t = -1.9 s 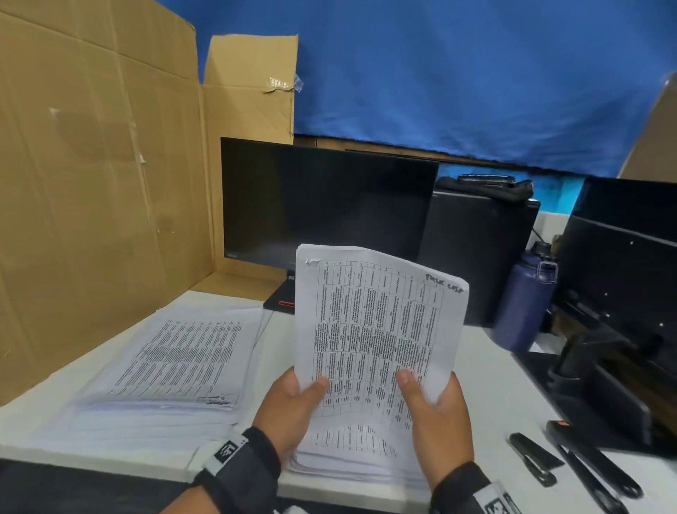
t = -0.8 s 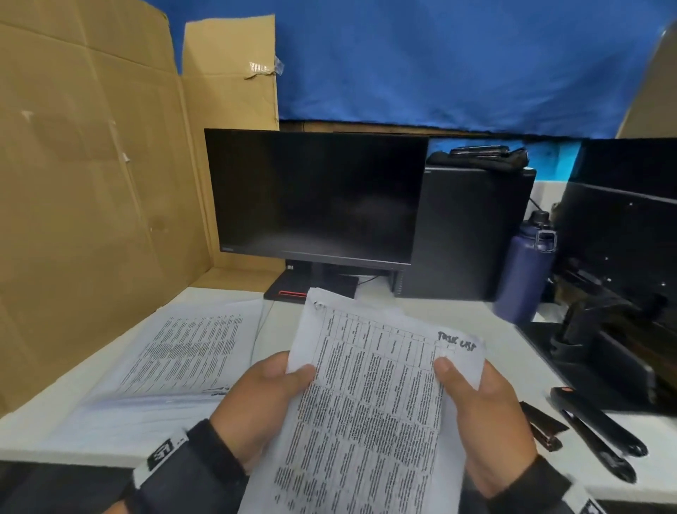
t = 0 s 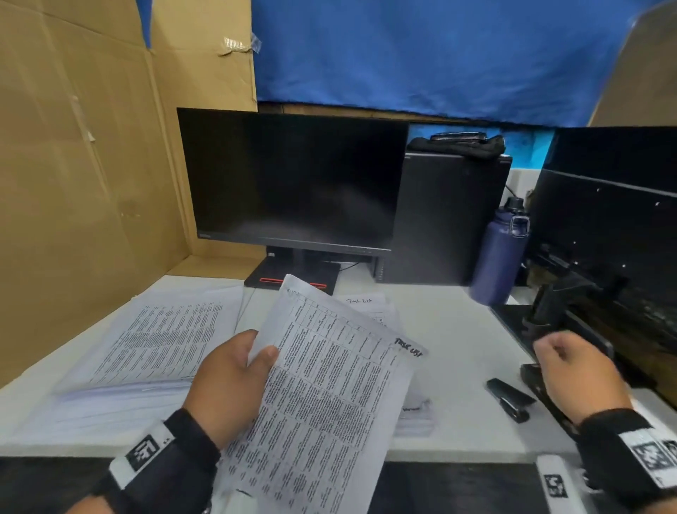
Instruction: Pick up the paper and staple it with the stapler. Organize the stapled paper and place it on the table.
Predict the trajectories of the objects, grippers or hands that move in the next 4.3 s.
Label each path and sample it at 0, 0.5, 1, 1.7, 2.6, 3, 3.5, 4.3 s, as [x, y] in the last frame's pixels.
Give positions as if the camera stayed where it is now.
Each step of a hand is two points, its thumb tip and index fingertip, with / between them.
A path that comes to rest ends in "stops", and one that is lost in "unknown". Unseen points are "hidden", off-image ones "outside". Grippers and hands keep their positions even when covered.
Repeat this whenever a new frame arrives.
printed paper set marked Task List: [315, 403] [359, 421] [381, 462] [389, 474] [363, 333] [360, 348] [334, 316] [334, 316]
printed paper set with handwritten corner note: [161, 339] [161, 339] [161, 339] [161, 339] [161, 339] [161, 339] [169, 342] [144, 293]
large black stapler with orange tab: [545, 394] [527, 319] [461, 348] [465, 354] [552, 399] [543, 396] [537, 396] [537, 396]
left hand: [271, 341]/[281, 347] [310, 359]/[299, 386] [342, 383]/[326, 413] [361, 398]/[344, 430] [304, 298]/[300, 302] [302, 317]/[297, 320] [152, 362]/[110, 332] [103, 291]/[102, 281]
right hand: [536, 343]/[537, 354] [537, 293]/[508, 304] [461, 323]/[451, 315] [508, 322]/[446, 336] [535, 386]/[540, 396] [523, 373]/[533, 381] [423, 396]/[420, 379] [390, 397]/[384, 363]

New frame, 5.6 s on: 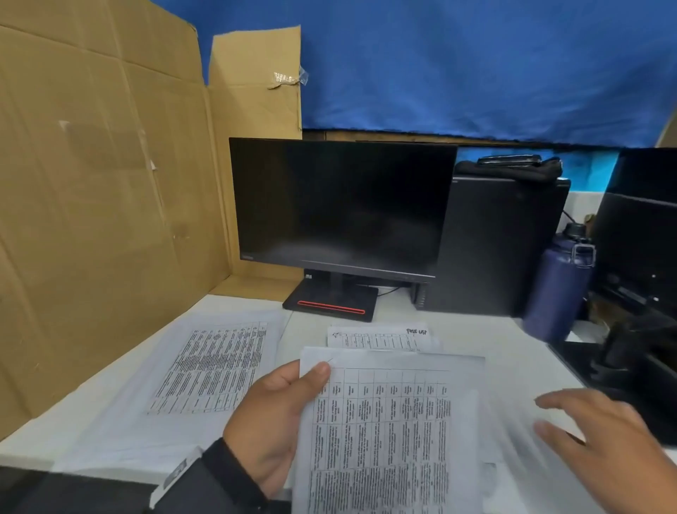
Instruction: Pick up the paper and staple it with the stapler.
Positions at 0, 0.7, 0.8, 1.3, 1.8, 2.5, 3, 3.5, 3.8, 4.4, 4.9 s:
printed paper set with handwritten corner note: [389, 450] [463, 466] [450, 473] [421, 497] [411, 512] outside outside outside outside [406, 501] outside
small black stapler: hidden [539, 378] [493, 405] [453, 438] [452, 441] [442, 446] [454, 462] [453, 450] [449, 445] [446, 453] [445, 455]
left hand: [329, 370]/[343, 372] [394, 386]/[399, 389] [407, 398]/[412, 397] [404, 404]/[417, 406] [422, 402]/[420, 406] [404, 394]/[424, 405] [432, 423]/[435, 427] [395, 385]/[425, 392] [405, 397]/[427, 403] [419, 402]/[426, 404] [418, 409]/[427, 412]
right hand: [521, 433]/[523, 408] [526, 389]/[527, 353] [462, 418]/[464, 379] [425, 460]/[427, 422] [427, 463]/[431, 413] [406, 458]/[417, 424] [414, 454]/[424, 430] [422, 450]/[426, 412] [418, 449]/[421, 414] [420, 439]/[412, 423] [410, 446]/[418, 421]

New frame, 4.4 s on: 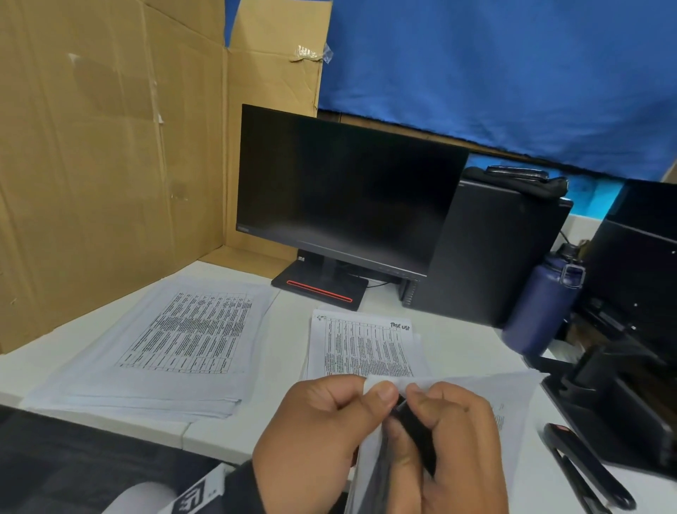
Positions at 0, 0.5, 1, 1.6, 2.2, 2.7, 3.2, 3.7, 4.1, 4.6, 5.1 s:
printed paper set with handwritten corner note: [376, 461] [368, 476] [375, 485] [366, 488] [368, 495] [371, 513] [381, 502] [367, 511] [368, 513] outside [351, 510]
small black stapler: [416, 432] [414, 435] [413, 424] [404, 427] [398, 434] [398, 431] [523, 455] [538, 468] stops
left hand: [397, 382]/[402, 389] [394, 391]/[401, 397] [388, 394]/[402, 408] [380, 390]/[388, 411] [376, 401]/[381, 416] [351, 405]/[365, 414] [330, 391]/[339, 404] [362, 404]/[376, 414] [384, 415]/[392, 436] [388, 412]/[380, 439] [372, 402]/[347, 434]
right hand: [391, 420]/[386, 404] [380, 425]/[392, 403] [389, 420]/[415, 395] [377, 416]/[392, 405] [380, 416]/[385, 405] [392, 409]/[398, 394] [523, 451]/[531, 455] [402, 428]/[407, 428] [399, 436]/[401, 442] [396, 428]/[404, 453] [384, 428]/[374, 415]

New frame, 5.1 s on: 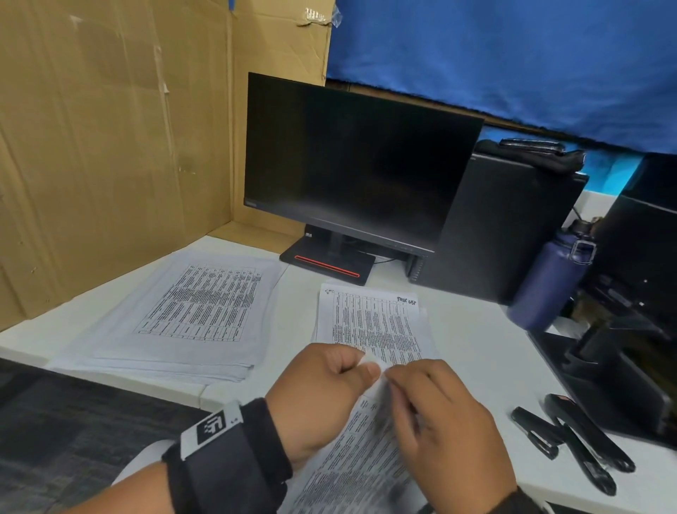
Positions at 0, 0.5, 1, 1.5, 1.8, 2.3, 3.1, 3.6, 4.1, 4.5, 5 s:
printed paper set with handwritten corner note: [360, 461] [353, 476] [347, 484] [339, 489] [340, 486] [337, 489] [335, 448] [303, 334] [329, 332] [342, 367] [414, 344]
left hand: [381, 366]/[356, 395] [385, 376]/[382, 400] [377, 381]/[364, 408] [376, 398]/[349, 419] [377, 395]/[360, 421] [374, 386]/[345, 413] [348, 335]/[325, 365] [259, 211]/[279, 227] [270, 202]/[291, 213] [294, 233]/[315, 246] [335, 324]/[362, 329]
right hand: [391, 390]/[382, 378] [394, 397]/[403, 412] [382, 413]/[390, 412] [383, 429]/[386, 422] [390, 418]/[393, 419] [387, 410]/[391, 420] [409, 400]/[408, 398] outside outside [442, 372]/[463, 328] [470, 352]/[468, 326]

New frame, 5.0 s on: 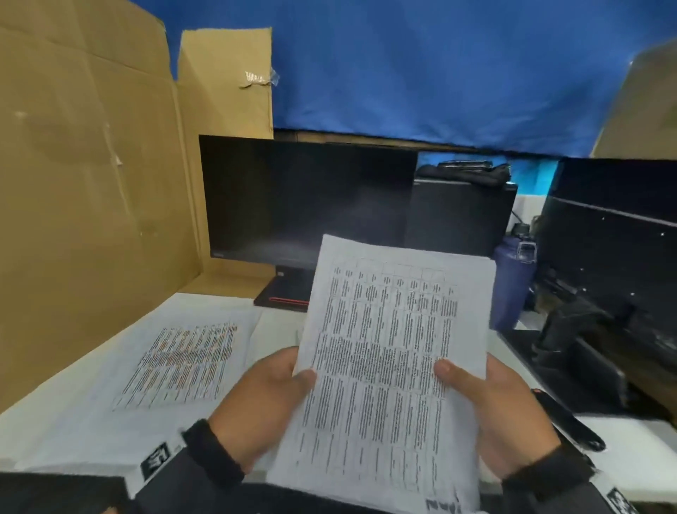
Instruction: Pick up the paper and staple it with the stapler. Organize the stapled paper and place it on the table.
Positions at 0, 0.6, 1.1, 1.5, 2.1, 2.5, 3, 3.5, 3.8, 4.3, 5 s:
printed paper set with handwritten corner note: [386, 369] [365, 344] [368, 336] [374, 350] [369, 300] [367, 337] [364, 328] [362, 397] [399, 431] [427, 453] [430, 480]
large black stapler with orange tab: [571, 426] [571, 426] [571, 426] [571, 426] [571, 426] [571, 426] [571, 426] [559, 398] [571, 357] [545, 357] [560, 364]
left hand: [310, 364]/[336, 364] [315, 381]/[324, 362] [311, 368]/[322, 362] [349, 314]/[354, 317] [293, 311]/[308, 301] [307, 348]/[317, 341] [299, 339]/[312, 346] [300, 419]/[308, 425] [326, 420]/[319, 440] [355, 430]/[344, 454] [386, 451]/[384, 478]
right hand: [438, 366]/[433, 342] [419, 342]/[416, 334] [419, 349]/[418, 341] [415, 323]/[393, 307] [430, 305]/[417, 287] [415, 352]/[405, 329] [429, 350]/[428, 327] [560, 388]/[574, 417] [561, 339]/[559, 326] [594, 311]/[527, 317] [601, 320]/[519, 343]

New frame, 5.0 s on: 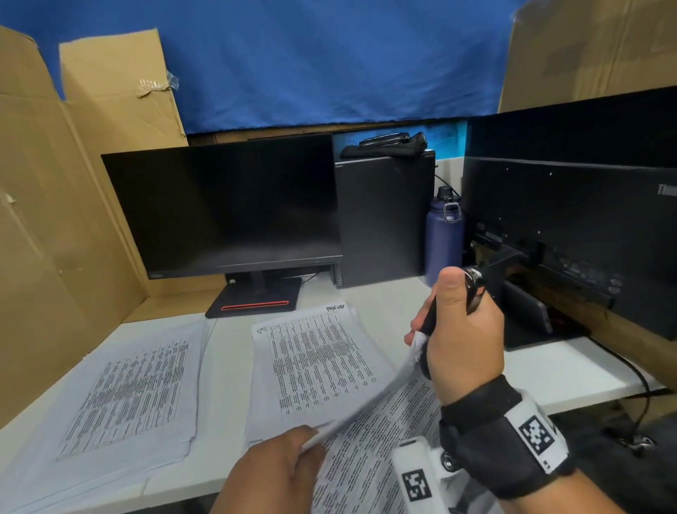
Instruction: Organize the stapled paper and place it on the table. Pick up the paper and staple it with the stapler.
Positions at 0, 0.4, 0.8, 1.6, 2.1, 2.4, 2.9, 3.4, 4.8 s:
printed paper set with handwritten corner note: [370, 445] [316, 351] [302, 347] stops
printed paper set with table: [127, 392] [127, 392] [127, 392] [137, 395] [113, 342] [186, 293] [298, 384] [284, 406] [281, 459]
large black stapler with orange tab: [444, 313] [495, 338] [499, 364] hidden hidden hidden [427, 360] stops
small black stapler: [461, 376] [461, 376] [461, 376] [449, 355] [421, 337] [381, 348] [393, 400] [375, 370] [307, 399]
left hand: [328, 430]/[326, 455] [250, 376]/[267, 379] [257, 375]/[246, 359] [86, 416]/[64, 425] [45, 350]/[38, 348] [104, 320]/[105, 294] [205, 346]/[221, 335] [183, 338]/[204, 329] [278, 379]/[291, 376]
right hand: [461, 266]/[425, 301] [476, 324]/[480, 325] [482, 347]/[500, 359] [458, 385]/[434, 362] [418, 307]/[412, 307] [384, 287]/[365, 306] [346, 358]/[333, 354] [352, 362]/[345, 342] [290, 408]/[298, 394]

